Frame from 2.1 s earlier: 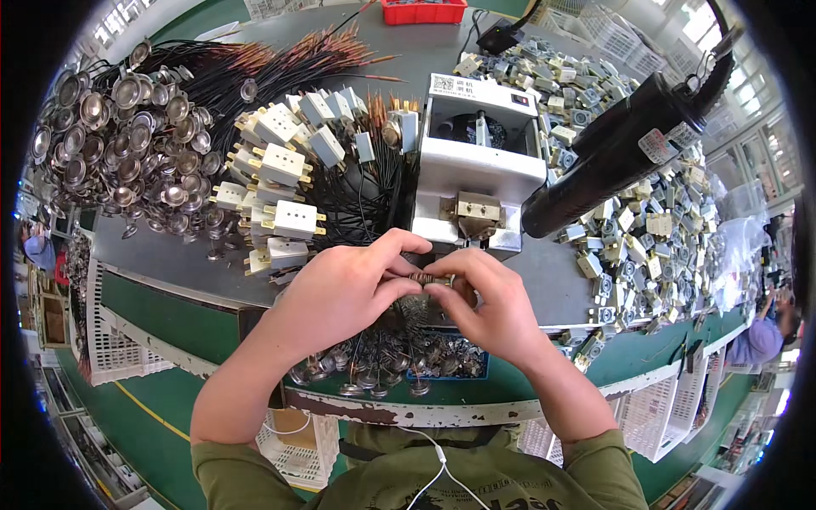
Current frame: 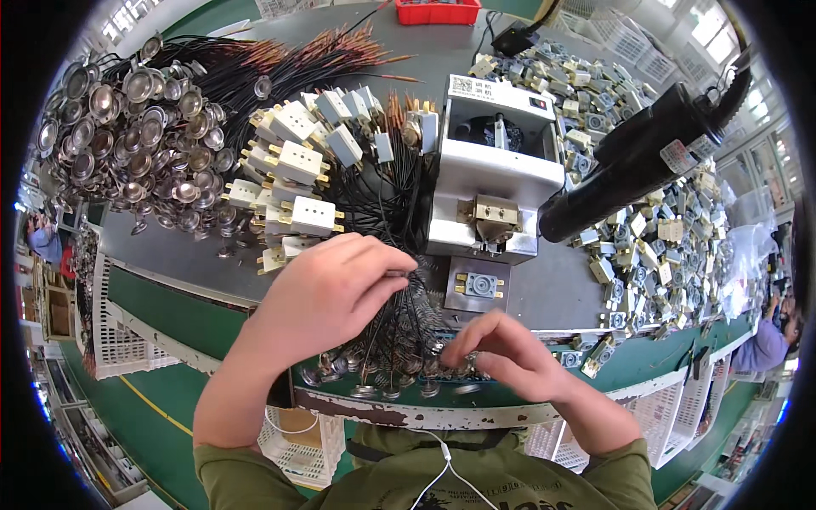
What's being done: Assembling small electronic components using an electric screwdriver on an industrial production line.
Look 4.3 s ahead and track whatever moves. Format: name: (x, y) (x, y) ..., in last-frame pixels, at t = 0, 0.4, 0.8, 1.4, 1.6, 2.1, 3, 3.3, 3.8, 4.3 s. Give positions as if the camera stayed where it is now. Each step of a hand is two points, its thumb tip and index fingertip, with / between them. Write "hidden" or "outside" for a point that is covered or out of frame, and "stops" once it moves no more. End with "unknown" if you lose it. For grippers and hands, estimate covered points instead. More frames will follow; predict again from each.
black electric screwdriver: (631, 163) (631, 163) (631, 163) (631, 163) (631, 163) (631, 163) (631, 163) (631, 163) (631, 163) (670, 168)
black capillary wire with metal disc: (467, 362) (451, 318) (472, 321) (520, 340) (537, 352) (540, 285) (502, 313) (492, 325) (481, 284) (479, 286)
left hand: (397, 286)/(402, 267) (422, 246)/(423, 235) (449, 280)/(465, 266) (462, 293)/(474, 285) (466, 296)/(478, 285) (464, 321)/(475, 303) (468, 326)/(460, 309) (465, 342)/(470, 318) (467, 300)/(471, 275) (463, 293)/(474, 273)
right hand: (457, 377)/(447, 360) (479, 340)/(466, 303) (505, 345)/(499, 320) (503, 350)/(502, 325) (512, 363)/(516, 330) (528, 300)/(528, 274) (498, 334)/(496, 293) (500, 341)/(494, 303) (538, 302)/(555, 255) (618, 158)/(657, 78)

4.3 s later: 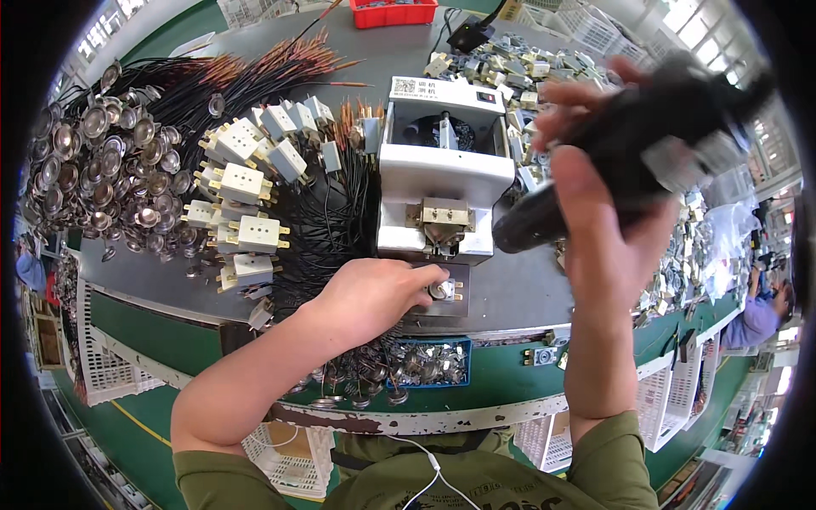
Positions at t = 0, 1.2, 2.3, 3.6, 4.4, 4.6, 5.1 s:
black electric screwdriver: (625, 156) (567, 201) (572, 244) (552, 245) (615, 237) (587, 213) (557, 180)
left hand: (422, 299)/(433, 278) (418, 296)/(432, 284) (427, 299)/(432, 280) (421, 301)/(432, 283) (437, 363)/(436, 359) (440, 366)/(445, 358) (447, 369)/(450, 359)
right hand: (554, 151)/(604, 59) (501, 161)/(668, 112) (499, 233)/(631, 153) (469, 247)/(609, 135) (635, 199)/(728, 137) (566, 170)/(688, 135) (469, 167)/(618, 54)

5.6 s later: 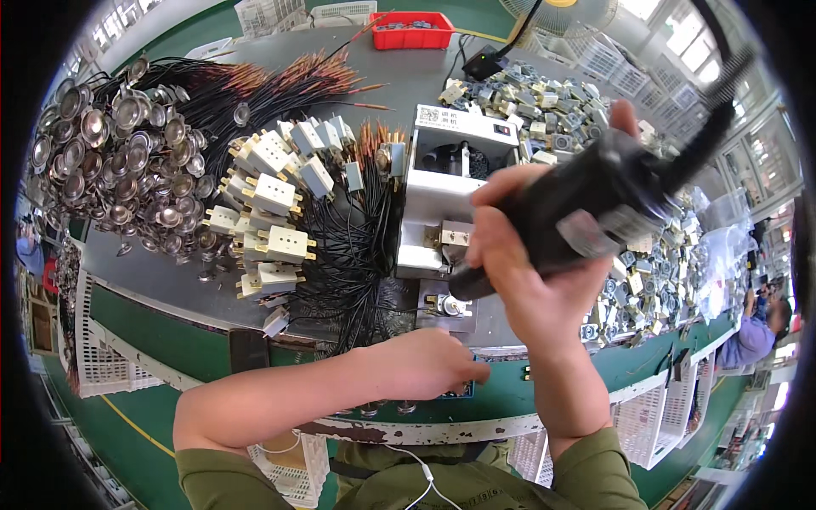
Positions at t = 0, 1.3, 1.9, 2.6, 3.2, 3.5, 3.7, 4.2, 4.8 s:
black electric screwdriver: (567, 214) (540, 263) (496, 245) (612, 276) (593, 173) stops
white and grey thermostat body: (447, 306) (447, 306) (447, 306) (447, 306) (394, 239) (305, 136) (277, 148) stops
white and grey thermostat body: hidden hidden hidden hidden (555, 256) (547, 255) (555, 281) (501, 324) (446, 305)
black capillary wire with metal disc: (450, 305) (450, 305) (450, 305) (450, 305) (381, 238) hidden hidden hidden hidden
left hand: (459, 388)/(459, 379) (429, 319)/(431, 313) (434, 307)/(429, 301) (433, 325)/(443, 297) (391, 281)/(408, 252) (325, 168)/(330, 143) (391, 272)/(392, 267) (400, 306)/(400, 299) (392, 287)/(397, 269)
right hand: (487, 203)/(627, 114) (464, 254)/(609, 177) (419, 269)/(518, 141) (515, 259)/(652, 154) (588, 264)/(597, 239) (560, 264)/(553, 243) (552, 294)/(558, 267) (495, 343)/(507, 310) (462, 321)/(456, 299)

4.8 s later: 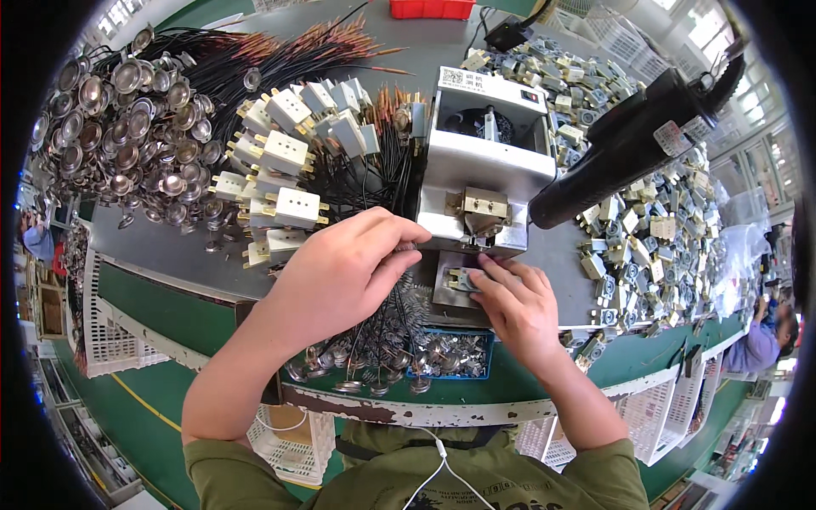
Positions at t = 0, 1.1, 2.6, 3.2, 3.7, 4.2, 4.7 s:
black electric screwdriver: (625, 148) (625, 148) (625, 148) (625, 148) (625, 148) (625, 148) (677, 194)
black capillary wire with metal disc: (405, 250) (484, 318) (488, 300) (491, 312) (480, 331) (466, 281) (465, 283)
left hand: (408, 258)/(415, 239) (466, 288)/(469, 275) (439, 307)/(453, 295) (459, 319)/(446, 305) (448, 342)/(481, 324) (448, 294)/(458, 269) (447, 294)/(461, 269)
right hand: (479, 298)/(475, 275) (498, 336)/(500, 321) (500, 296)/(483, 286) (493, 326)/(487, 290) (503, 315)/(508, 265) (644, 256)/(689, 201) (654, 170)/(707, 89)

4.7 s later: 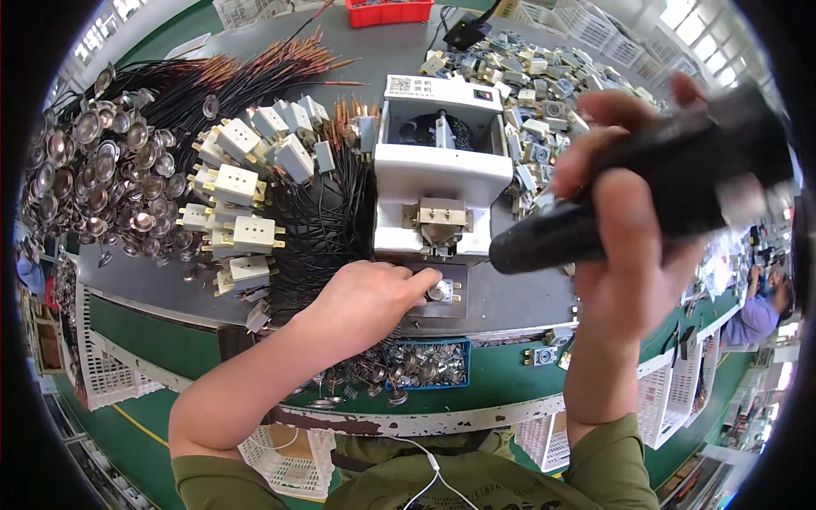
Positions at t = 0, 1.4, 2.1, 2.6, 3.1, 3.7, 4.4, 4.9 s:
black electric screwdriver: (644, 181) (565, 172) (573, 239) (565, 251) (562, 243) (629, 250) (544, 156) (544, 132)
left hand: (417, 305)/(429, 279) (419, 303)/(426, 283) (419, 303)/(420, 287) (422, 306)/(426, 284) (410, 303)/(420, 287) (451, 369)/(448, 367) (441, 367)/(455, 356) (411, 311)/(413, 303)
right hand: (597, 164)/(664, 60) (477, 157)/(649, 84) (502, 230)/(639, 143) (480, 248)/(627, 157) (468, 250)/(631, 131) (623, 195)/(635, 123) (434, 211)/(535, 3) (433, 176)/(507, 14)

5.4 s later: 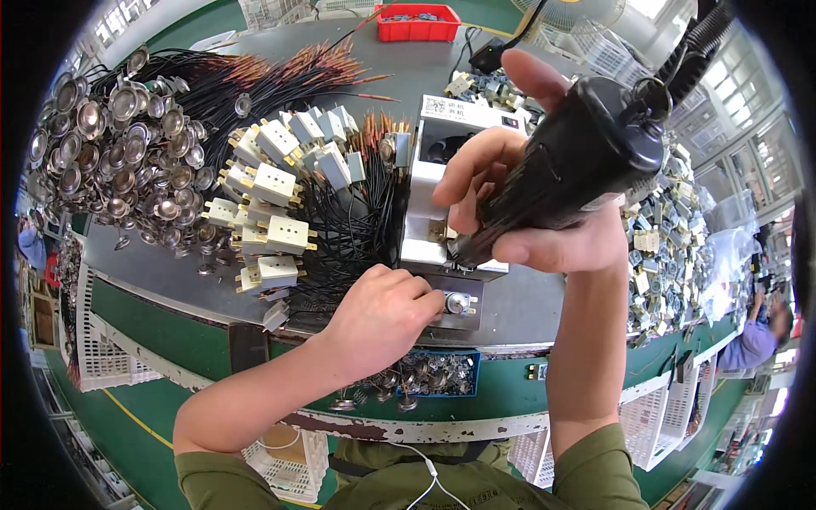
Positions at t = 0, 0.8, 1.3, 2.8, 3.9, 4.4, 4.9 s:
black electric screwdriver: (561, 168) (553, 238) (523, 230) (496, 224) (614, 189) (590, 147) (590, 147)
white and grey thermostat body: (458, 303) hidden hidden hidden (457, 324) (405, 248) (364, 147)
white and grey thermostat body: hidden hidden hidden hidden hidden (577, 277) (542, 297)
black capillary wire with metal disc: (456, 303) hidden hidden hidden (448, 322) (377, 245) hidden
left hand: (430, 318)/(426, 312) (429, 315)/(432, 309) (431, 314)/(432, 309) (435, 310)/(429, 295) (435, 337)/(454, 317) (372, 272)/(379, 200) (349, 163)/(365, 141)
right hand: (482, 245)/(485, 45) (453, 278)/(549, 159) (431, 263)/(524, 137) (431, 250)/(526, 126) (590, 188)/(647, 126) (575, 284)/(585, 272) (536, 315)/(554, 294)

